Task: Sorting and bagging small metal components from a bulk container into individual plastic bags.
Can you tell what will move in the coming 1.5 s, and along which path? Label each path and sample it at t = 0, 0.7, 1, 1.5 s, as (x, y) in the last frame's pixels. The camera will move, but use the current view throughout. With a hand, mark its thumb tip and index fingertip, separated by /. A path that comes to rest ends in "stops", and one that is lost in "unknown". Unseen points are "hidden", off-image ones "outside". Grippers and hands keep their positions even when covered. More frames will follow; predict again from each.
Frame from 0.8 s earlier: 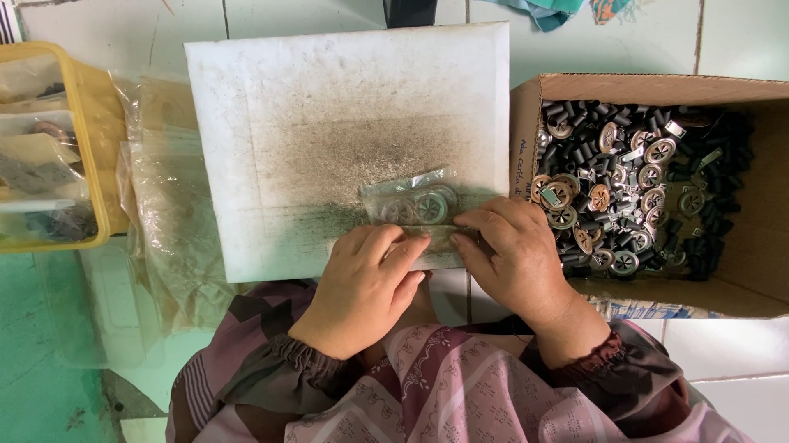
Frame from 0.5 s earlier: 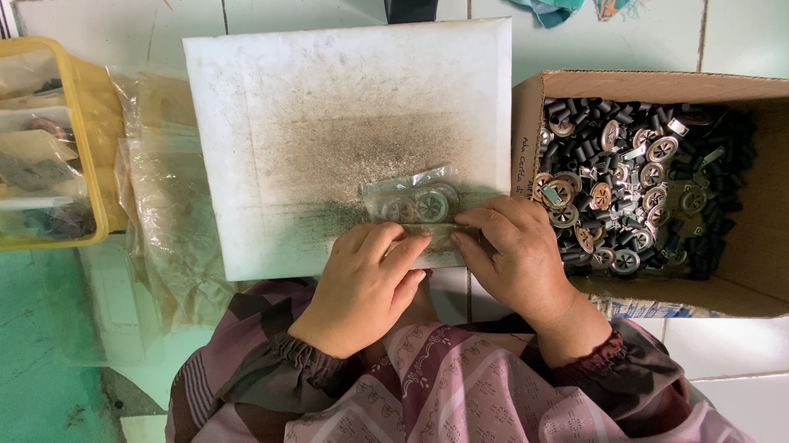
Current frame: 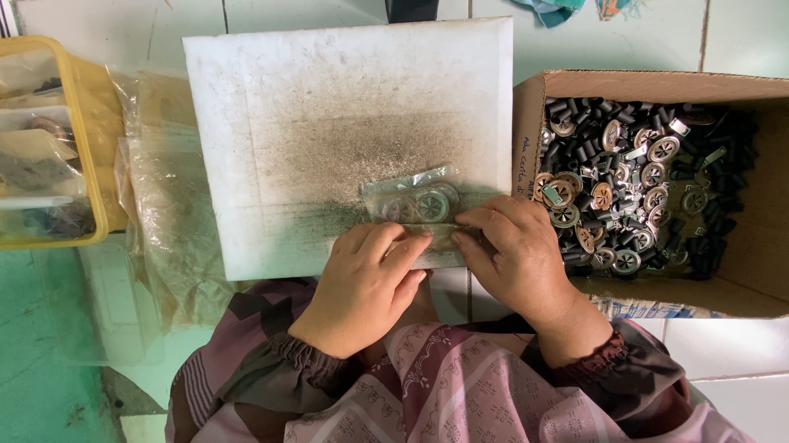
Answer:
left hand: (422, 269)/(430, 238) (423, 269)/(429, 238) (420, 270)/(428, 239) (408, 263)/(415, 248)
right hand: (456, 229)/(456, 216) (455, 227)/(455, 214) (455, 229)/(456, 214) (471, 106)/(475, 90)

